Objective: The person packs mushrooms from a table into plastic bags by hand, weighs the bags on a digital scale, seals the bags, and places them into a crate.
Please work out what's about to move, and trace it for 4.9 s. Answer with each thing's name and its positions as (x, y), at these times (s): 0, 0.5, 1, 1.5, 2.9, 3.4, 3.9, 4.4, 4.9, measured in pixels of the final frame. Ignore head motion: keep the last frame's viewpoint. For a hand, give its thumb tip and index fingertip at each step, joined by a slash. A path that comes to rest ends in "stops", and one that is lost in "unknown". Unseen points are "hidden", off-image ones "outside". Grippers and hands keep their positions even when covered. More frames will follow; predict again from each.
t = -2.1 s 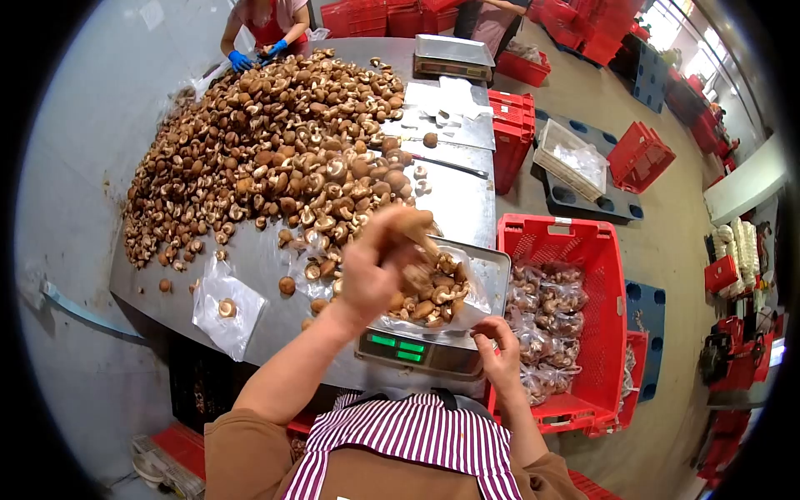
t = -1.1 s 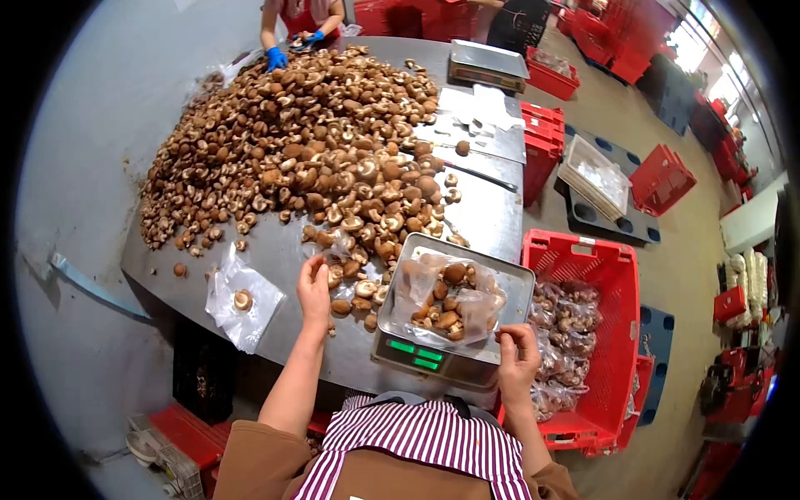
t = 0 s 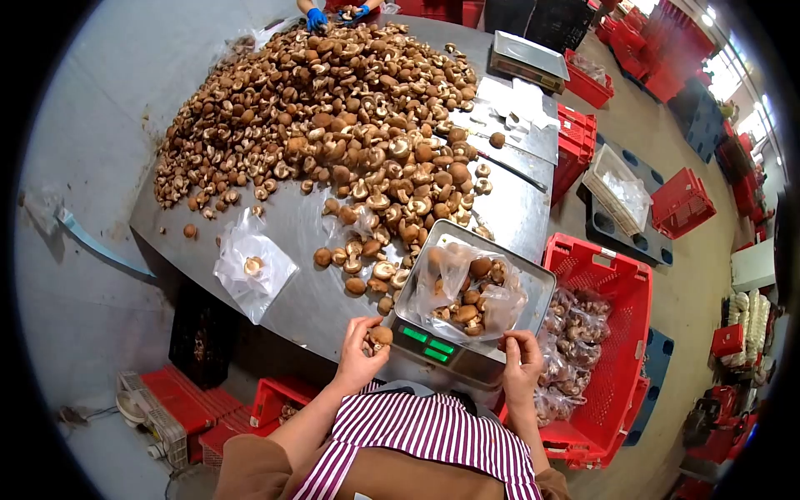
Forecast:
clear plastic bag of mushrooms: (466, 292) (466, 292) (466, 292) (466, 292) (473, 297) (492, 304) (515, 318) (470, 297) (494, 324)
small brown mushroom: (380, 336) (390, 350) hidden hidden hidden hidden hidden hidden hidden
left hand: (385, 348)/(381, 322) (395, 360)/(390, 340) (266, 347)/(263, 339) (290, 297)/(290, 289) (451, 315)/(437, 281) (469, 288)/(472, 289) (489, 354)/(496, 349) (424, 249)/(418, 257) (463, 333)/(461, 328)
right hand: (510, 341)/(507, 339) (508, 345)/(504, 343) (513, 349)/(508, 347) (508, 343)/(504, 340) (479, 329)/(525, 303) (575, 317)/(560, 320) (505, 323)/(486, 312) (466, 358)/(476, 355) (490, 311)/(478, 298)

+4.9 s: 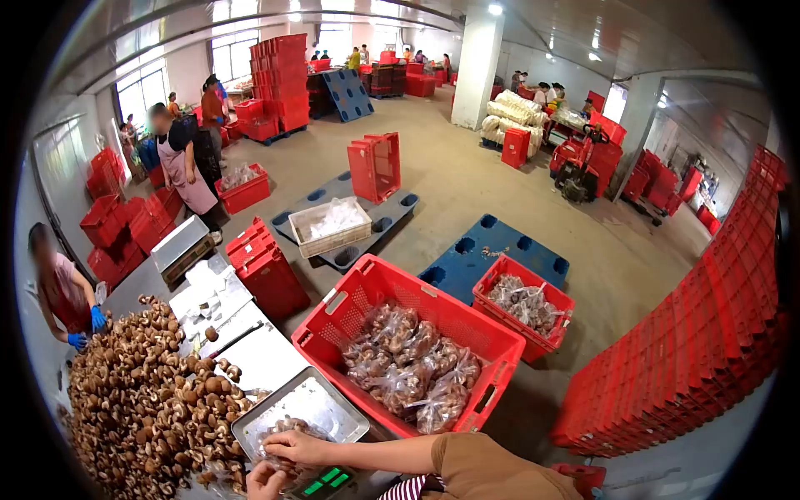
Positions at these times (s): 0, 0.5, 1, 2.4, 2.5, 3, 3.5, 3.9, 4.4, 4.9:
clear plastic bag of mushrooms: (290, 446) (288, 437) (367, 382) hidden hidden hidden hidden hidden hidden hidden
clear plastic bag of mushrooms: (218, 478) (218, 478) (218, 478) (188, 481) (182, 496) outside outside outside outside outside
left hand: (279, 471)/(280, 469) (256, 445)/(251, 430) (305, 473)/(295, 453) outside outside outside outside outside outside outside
right hand: (269, 448)/(265, 447) (298, 464)/(285, 439) (373, 359)/(368, 360) (288, 439)/(284, 440) (270, 475)/(265, 474) outside outside outside (230, 498)/(230, 494) outside/(233, 496)

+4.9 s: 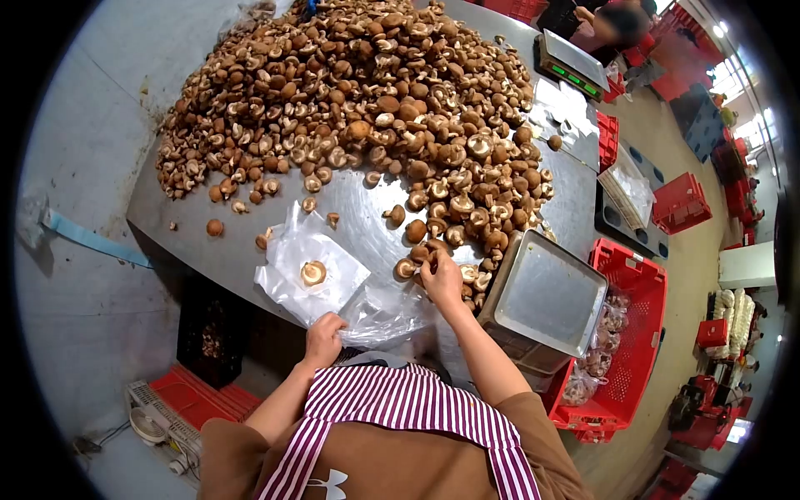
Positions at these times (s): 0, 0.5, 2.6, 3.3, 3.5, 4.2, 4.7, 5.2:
clear plastic bag of mushrooms: (388, 317) (391, 315) (431, 331) (428, 295) (443, 265) (456, 211) (453, 206) (450, 210)
brown mushroom: (434, 257) (466, 303) hidden hidden hidden hidden hidden hidden
left hand: (333, 333)/(342, 327) (334, 328)/(343, 320) (349, 296)/(355, 305) (397, 254)/(410, 262) (408, 222)/(420, 233) (421, 167)/(428, 178) (441, 163)/(442, 174) (459, 175)/(450, 178)
right hand: (425, 262)/(434, 259) (460, 308)/(463, 306) (505, 330)/(501, 322) (476, 285)/(462, 282) (498, 257)/(485, 250) (507, 194)/(493, 199) (495, 175)/(489, 184) (466, 182)/(479, 181)

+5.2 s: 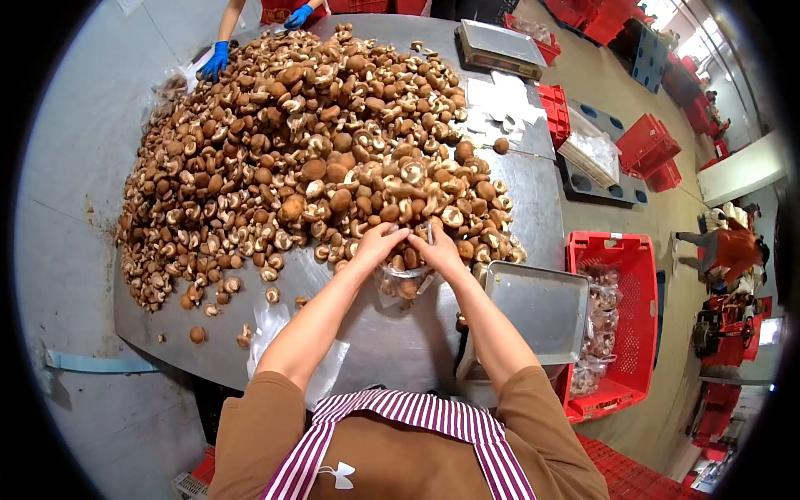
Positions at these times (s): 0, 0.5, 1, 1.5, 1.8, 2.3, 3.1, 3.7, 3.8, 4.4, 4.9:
clear plastic bag of mushrooms: (404, 271) (409, 300) (398, 339) (397, 341) (395, 351) (392, 351) (394, 352) (390, 355) (391, 356) (387, 352) (388, 350)
handful of small mushrooms: hidden hidden hidden hidden hidden hidden (445, 268) (430, 261) (433, 259) (427, 256) (424, 301)
left hand: (404, 229)/(397, 232) (380, 300)/(384, 295) (352, 344)/(360, 338) (339, 357)/(347, 360) (353, 360)/(358, 362) (354, 369)/(359, 374) (356, 370)/(362, 372) (339, 366)/(346, 369) (344, 362)/(351, 364) (335, 359)/(342, 360) (336, 357)/(344, 359)
right hand: (412, 237)/(427, 226) (445, 290)/(439, 285) (448, 306)/(438, 303) (455, 314)/(447, 310) (438, 335)/(438, 324) (432, 310)/(424, 300) (427, 315)/(432, 301) (426, 273)/(427, 259) (428, 268)/(429, 257) (421, 258)/(424, 249) (445, 297)/(431, 298)

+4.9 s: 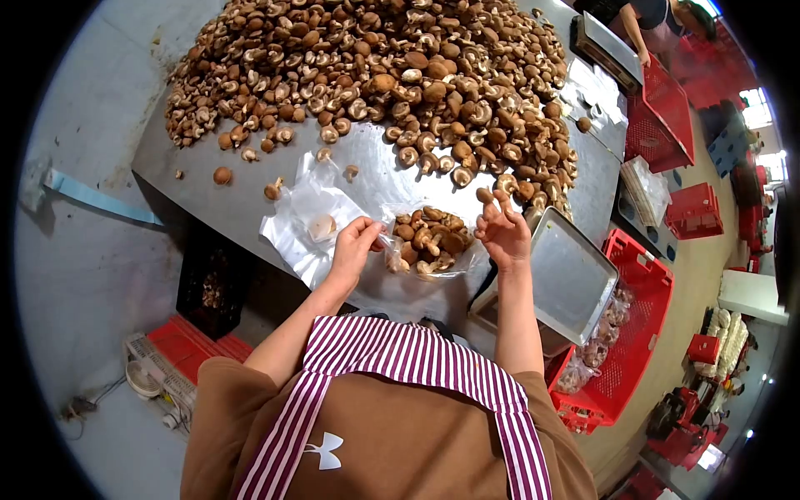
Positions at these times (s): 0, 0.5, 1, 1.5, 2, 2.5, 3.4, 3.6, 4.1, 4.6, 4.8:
large brown mushroom: hidden (428, 221) (429, 218) (414, 238) hidden hidden hidden hidden hidden hidden hidden
handful of brown mushrooms: hidden hidden (395, 159) (395, 159) (388, 152) (370, 178) hidden hidden hidden hidden hidden
left hand: (377, 225)/(383, 231) (375, 228)/(380, 235) (372, 234)/(376, 237) (419, 250)/(417, 217) (396, 165)/(391, 152) (368, 167)/(378, 158) (207, 268)/(212, 259) (367, 277)/(355, 247) (391, 261)/(386, 257) (396, 277)/(395, 252) (387, 261)/(390, 242)
right hand: (512, 206)/(498, 202) (418, 226)/(428, 219) (437, 227)/(431, 218) (421, 247)/(419, 231) (454, 243)/(452, 230) (457, 249)/(453, 240) (482, 237)/(497, 220) (464, 243)/(493, 227) (470, 246)/(466, 238) (474, 252)/(475, 244) (474, 260)/(476, 252)

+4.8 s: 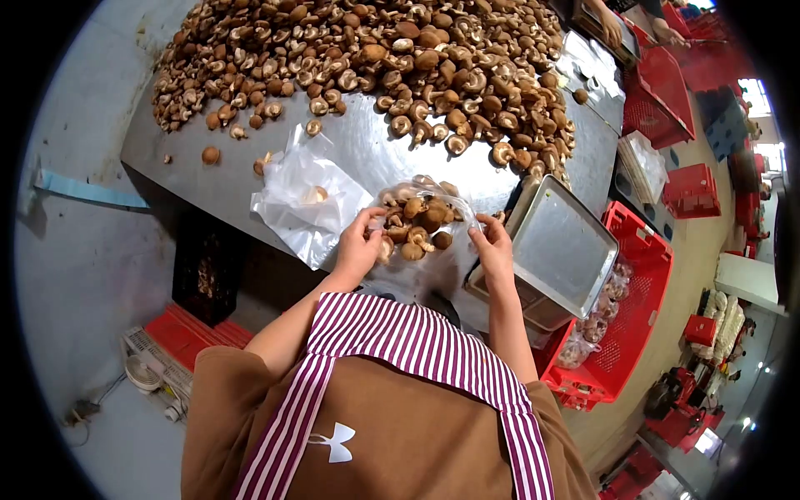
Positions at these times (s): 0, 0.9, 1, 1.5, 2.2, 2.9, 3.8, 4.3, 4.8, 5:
clear plastic bag of mushrooms: (419, 221) (436, 221) (451, 226) (615, 284) (590, 286) (586, 269) (630, 297) (578, 267) (602, 285) (607, 283)
left hand: (381, 231)/(383, 211) (387, 215)/(393, 180) (401, 224)/(409, 185) (588, 285)/(618, 256) (567, 275)/(572, 233) (554, 226)/(557, 195) (624, 312)/(618, 310) (552, 210)/(553, 218) (607, 260)/(604, 261) (588, 206)/(587, 203)
right hand: (472, 229)/(474, 221) (496, 241)/(490, 241) (513, 244)/(508, 242) (645, 305)/(645, 301) (610, 311)/(616, 298) (628, 278)/(622, 273) (636, 299)/(630, 290) (593, 312)/(593, 307) (615, 285)/(606, 278) (590, 321)/(595, 315)

